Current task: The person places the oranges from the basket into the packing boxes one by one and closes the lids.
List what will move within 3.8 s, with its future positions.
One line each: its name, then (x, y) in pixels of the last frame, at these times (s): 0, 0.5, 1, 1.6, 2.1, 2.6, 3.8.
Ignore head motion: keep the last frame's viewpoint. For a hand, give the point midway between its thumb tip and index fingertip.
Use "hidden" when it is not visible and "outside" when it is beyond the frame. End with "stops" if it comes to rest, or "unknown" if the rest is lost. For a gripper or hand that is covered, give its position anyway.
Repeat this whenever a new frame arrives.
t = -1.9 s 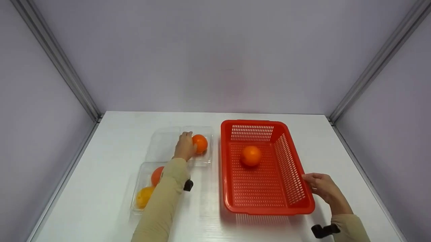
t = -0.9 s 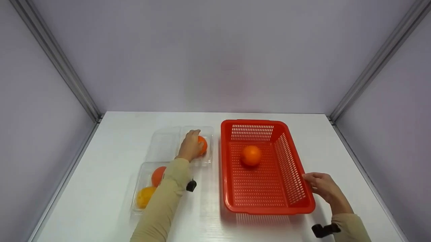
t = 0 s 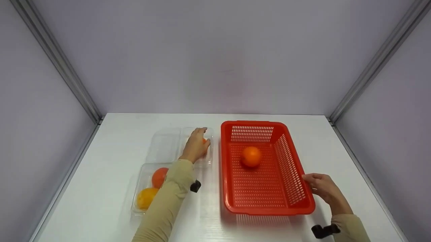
left hand: (209, 133) (213, 130) (218, 130) (225, 135) (232, 138) (237, 140) (241, 141)

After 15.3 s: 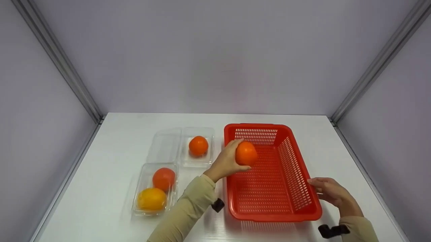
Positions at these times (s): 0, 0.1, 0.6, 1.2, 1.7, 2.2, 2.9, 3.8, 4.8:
orange: hidden (246, 154) (243, 153) (238, 152) (236, 153) (233, 153) (223, 154) (213, 155) (203, 155)

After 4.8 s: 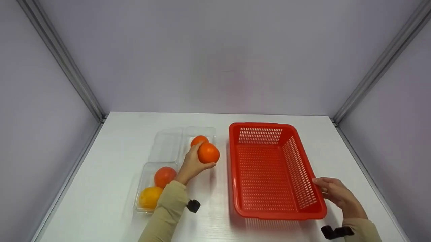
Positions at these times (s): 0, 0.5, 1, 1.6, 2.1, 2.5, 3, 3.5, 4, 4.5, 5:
orange: (208, 153) (202, 154) (195, 158) (194, 158) (193, 158) stops
left hand: (210, 151) (204, 152) (197, 154) (196, 155) (195, 155) stops
right hand: (308, 179) (309, 179) (309, 179) (318, 178) (314, 175) (302, 176) (291, 177) (282, 179) (278, 179) (272, 180) (266, 179)

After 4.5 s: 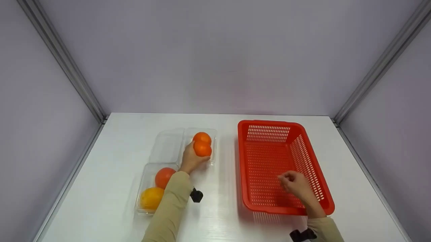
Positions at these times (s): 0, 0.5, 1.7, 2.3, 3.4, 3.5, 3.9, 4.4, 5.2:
left hand: (204, 148) (204, 148) (204, 150) (202, 149) (191, 145) (189, 144) (177, 147) (168, 150) (152, 156)
right hand: (278, 176) (272, 176) (259, 174) (247, 170) (218, 163) (217, 163) (216, 160) stops

